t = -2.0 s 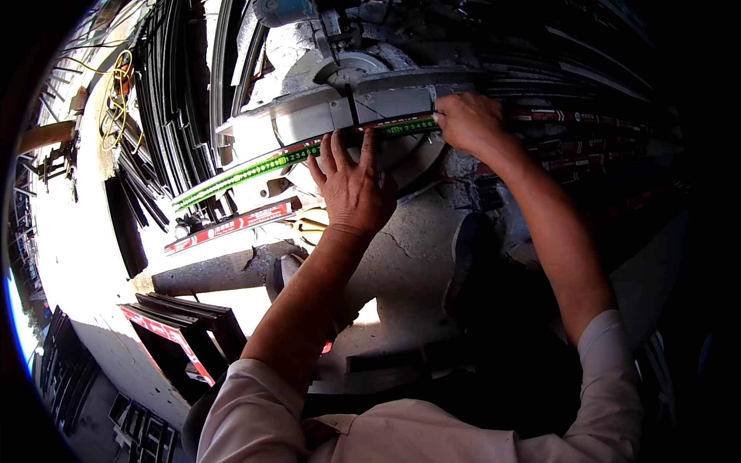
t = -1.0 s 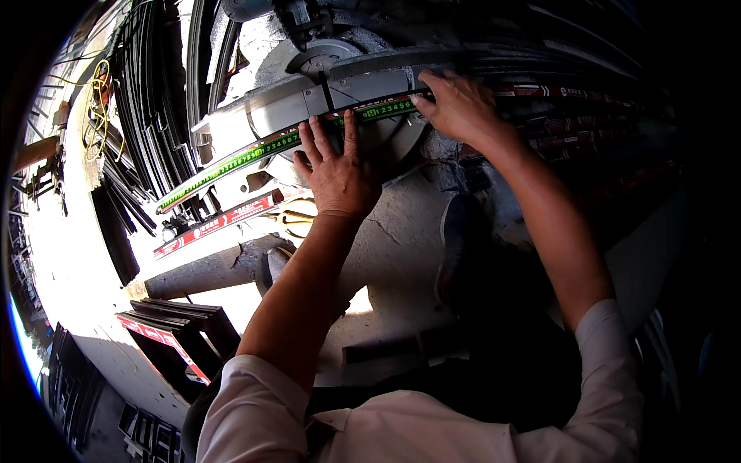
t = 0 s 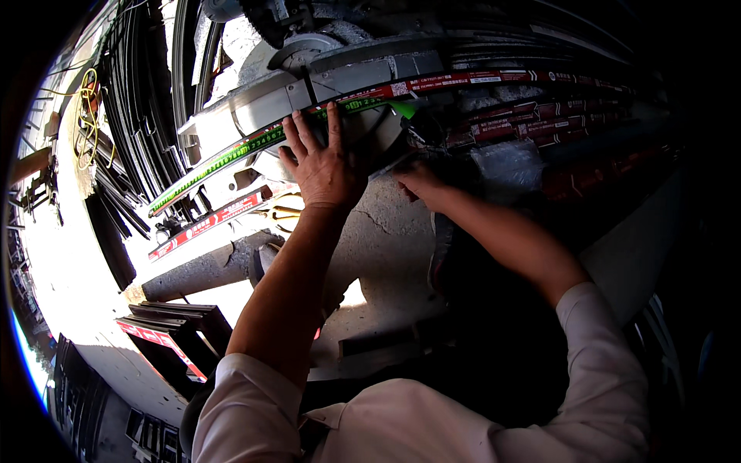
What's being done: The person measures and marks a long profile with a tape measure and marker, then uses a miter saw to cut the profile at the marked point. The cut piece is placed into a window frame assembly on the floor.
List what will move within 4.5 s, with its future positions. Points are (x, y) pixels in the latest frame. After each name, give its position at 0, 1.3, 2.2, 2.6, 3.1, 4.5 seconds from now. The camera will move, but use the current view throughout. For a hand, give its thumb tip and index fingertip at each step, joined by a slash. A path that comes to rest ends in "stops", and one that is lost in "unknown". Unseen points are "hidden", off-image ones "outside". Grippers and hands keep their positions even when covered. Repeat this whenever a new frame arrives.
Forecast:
white and blue marker: hidden (395, 119) (365, 68) (350, 70) stops
right hand: (391, 172)/(397, 182) (393, 118)/(395, 125) (344, 83)/(347, 77) (334, 87)/(334, 85) stops

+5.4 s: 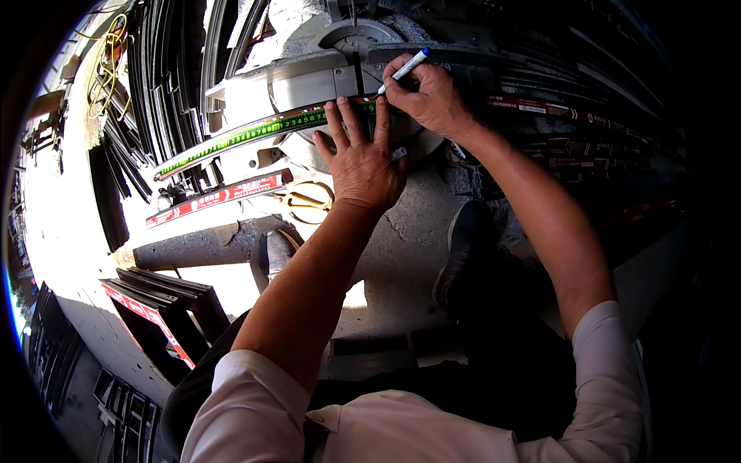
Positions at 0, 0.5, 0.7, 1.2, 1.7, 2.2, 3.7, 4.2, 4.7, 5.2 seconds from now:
white and blue marker: (404, 71) (405, 70) (405, 69) (405, 69) (442, 84) (443, 131) (460, 173) (443, 185) (438, 204) (438, 204)
right hand: (385, 84)/(386, 81) (384, 84)/(386, 81) (384, 84)/(386, 79) (384, 82)/(384, 79) (415, 94)/(415, 89) (417, 139)/(418, 137) (434, 174)/(440, 180) (421, 192)/(423, 193) (418, 190)/(423, 185) (449, 136)/(460, 113)

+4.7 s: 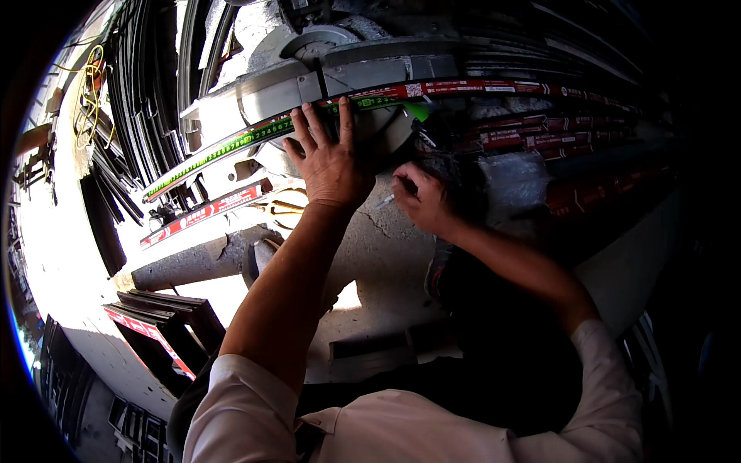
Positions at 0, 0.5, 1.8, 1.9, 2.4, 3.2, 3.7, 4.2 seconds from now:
tape measure with green blade: (266, 132) (271, 130) (365, 217) (365, 225) (368, 227) (372, 224) (384, 214) (390, 210)
left hand: (364, 154)/(343, 98) (364, 150)/(346, 98) (332, 225)/(327, 223) (329, 232)/(326, 232) (342, 241)/(335, 241) (335, 238)/(328, 238) (347, 233)/(340, 232) (372, 219)/(374, 217)
right hand: (395, 184)/(400, 179) (418, 127)/(426, 103) (406, 221)/(407, 202) (407, 230)/(409, 212) (404, 228)/(409, 202) (406, 229)/(406, 203) (398, 221)/(397, 200) (393, 222)/(391, 199)

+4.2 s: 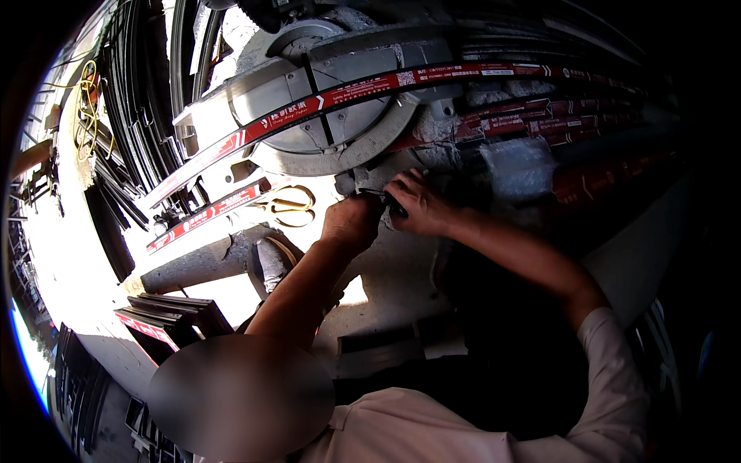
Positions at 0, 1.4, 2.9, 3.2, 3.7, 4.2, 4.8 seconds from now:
tape measure with green blade: (391, 203) (402, 176) stops
long black profile with red label: (353, 90) (330, 99) (334, 100) (326, 93) (324, 81) stops
left hand: (373, 213)/(375, 211) (192, 184)/(179, 150) (197, 165)/(195, 157) (192, 160)/(189, 151) (191, 151)/(187, 139) (195, 150)/(187, 136) (199, 136)/(192, 146)
right hand: (394, 215)/(391, 192) (399, 182)/(397, 157) (498, 81)/(490, 56) (488, 74)/(480, 49) (482, 65)/(476, 42) stops

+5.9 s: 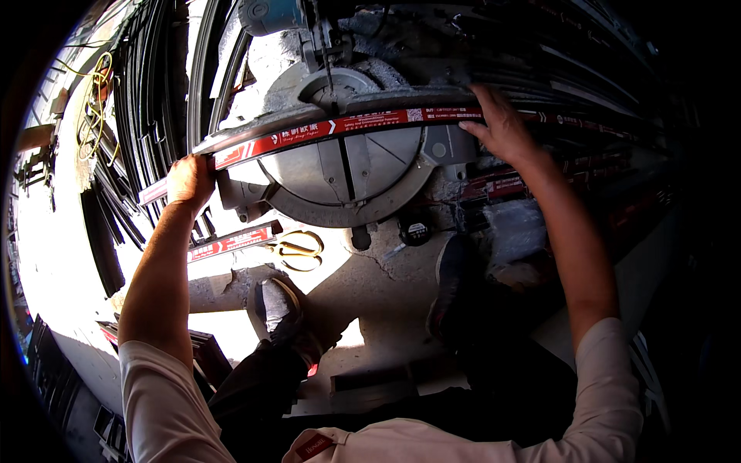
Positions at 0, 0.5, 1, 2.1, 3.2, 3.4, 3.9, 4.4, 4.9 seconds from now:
miter saw head with blue handle: (318, 29) (318, 29) (318, 29) (328, 14) (213, 194) (217, 193) (226, 192) (242, 186) (240, 186)

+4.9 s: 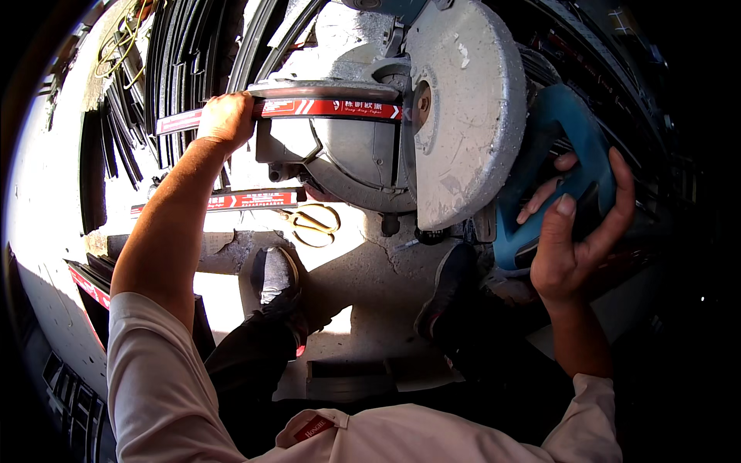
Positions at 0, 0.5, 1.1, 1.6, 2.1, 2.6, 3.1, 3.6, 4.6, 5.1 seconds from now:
miter saw head with blue handle: (469, 118) (471, 113) (468, 116) (467, 114) (465, 115) (464, 117) (463, 118) (460, 122) (452, 125) (449, 127)
right hand: (561, 195)/(613, 146) (575, 180)/(620, 125) (564, 193)/(613, 139) (558, 197)/(610, 146) unknown

